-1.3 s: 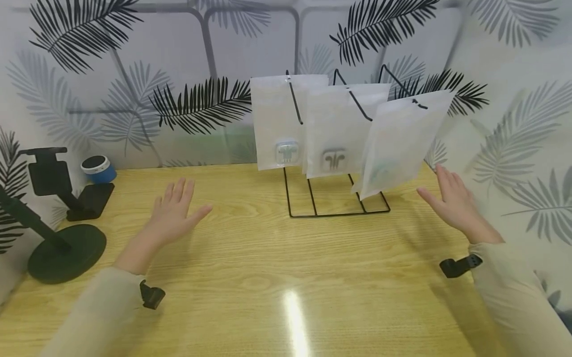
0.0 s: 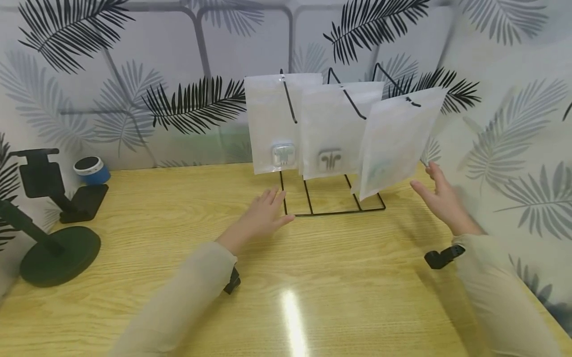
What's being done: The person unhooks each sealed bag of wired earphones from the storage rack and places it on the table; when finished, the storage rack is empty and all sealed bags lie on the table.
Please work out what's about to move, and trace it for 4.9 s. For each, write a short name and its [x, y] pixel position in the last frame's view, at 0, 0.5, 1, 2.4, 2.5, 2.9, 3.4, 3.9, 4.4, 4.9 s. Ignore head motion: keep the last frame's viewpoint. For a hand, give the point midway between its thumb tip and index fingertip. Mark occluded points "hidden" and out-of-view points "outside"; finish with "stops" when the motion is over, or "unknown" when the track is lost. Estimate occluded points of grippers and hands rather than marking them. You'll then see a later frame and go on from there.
white sealed bag with teal earphones: [399, 141] [399, 141] [399, 141] [401, 146] [402, 147] [405, 147] [409, 150] [417, 155] [421, 172] [457, 183]
right hand: [414, 170] [411, 167] [408, 161] [404, 175] [404, 174] [409, 176] [415, 186] [422, 192] [431, 204] [460, 217]

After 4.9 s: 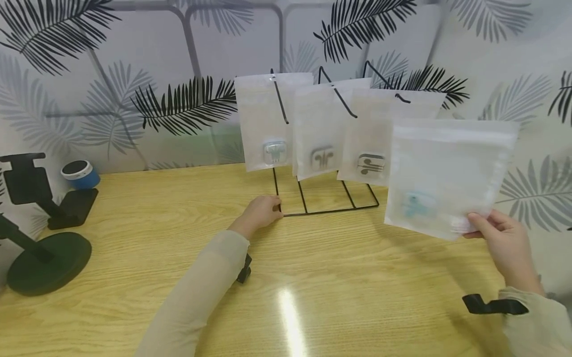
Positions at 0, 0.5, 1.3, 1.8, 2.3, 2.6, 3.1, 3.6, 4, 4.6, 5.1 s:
white sealed bag with teal earphones: [448, 178] [489, 180] [453, 182] [438, 178] [424, 180] [414, 182] [408, 185] [400, 181] [398, 180] [401, 180] [409, 185]
right hand: [451, 212] [483, 217] [465, 202] [457, 188] [446, 184] [439, 183] [431, 192] [420, 190] [419, 188] [422, 188] [417, 177]

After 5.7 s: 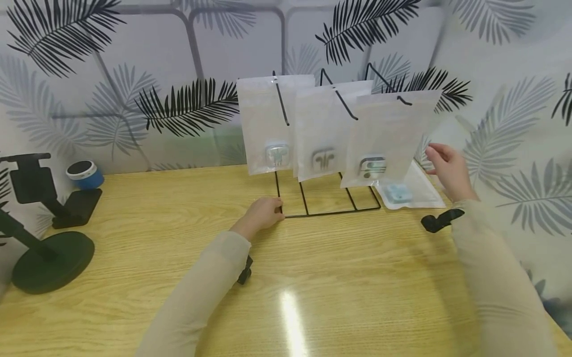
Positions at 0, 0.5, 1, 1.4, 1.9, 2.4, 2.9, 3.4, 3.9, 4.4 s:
white sealed bag with black earphones: [390, 138] [390, 138] [389, 138] [388, 138] [389, 138] [391, 141] [395, 146] [401, 152] [406, 160] [412, 185]
right hand: [418, 149] [410, 135] [406, 133] [405, 138] [407, 142] [408, 142] [413, 146] [421, 151] [427, 159] [434, 179]

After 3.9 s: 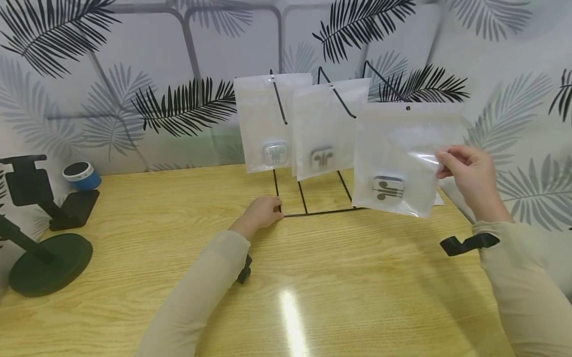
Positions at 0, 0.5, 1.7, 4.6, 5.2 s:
white sealed bag with black earphones: [404, 158] [410, 183] [439, 235] [450, 263] [434, 267]
right hand: [425, 157] [432, 177] [458, 213] [463, 240] [430, 194]

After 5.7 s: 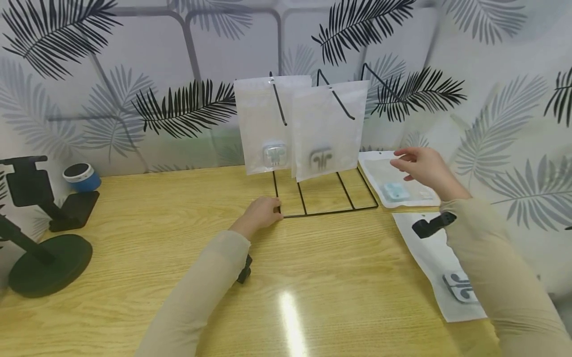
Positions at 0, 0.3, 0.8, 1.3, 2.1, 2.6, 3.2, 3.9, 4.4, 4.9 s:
white sealed bag with dark gray earphones: [328, 130] [328, 130] [328, 130] [329, 130] [332, 133] [335, 136] [342, 146] [350, 160] [355, 166] [357, 174]
right hand: [385, 161] [370, 144] [358, 132] [356, 132] [355, 135] [358, 136] [366, 144] [377, 155] [383, 162] [387, 171]

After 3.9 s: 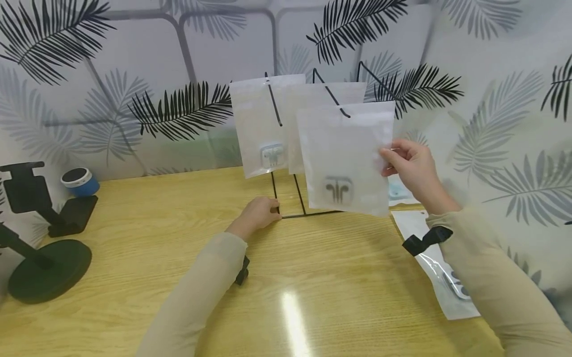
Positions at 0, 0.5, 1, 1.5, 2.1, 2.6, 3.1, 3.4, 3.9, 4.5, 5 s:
white sealed bag with dark gray earphones: [347, 159] [352, 165] [354, 172] [362, 195] [372, 239] [375, 259] [374, 266] [373, 267] [371, 268] stops
right hand: [374, 154] [380, 160] [384, 169] [391, 189] [405, 221] [397, 234] [389, 239] [389, 242] [386, 245] [381, 220] [359, 201]

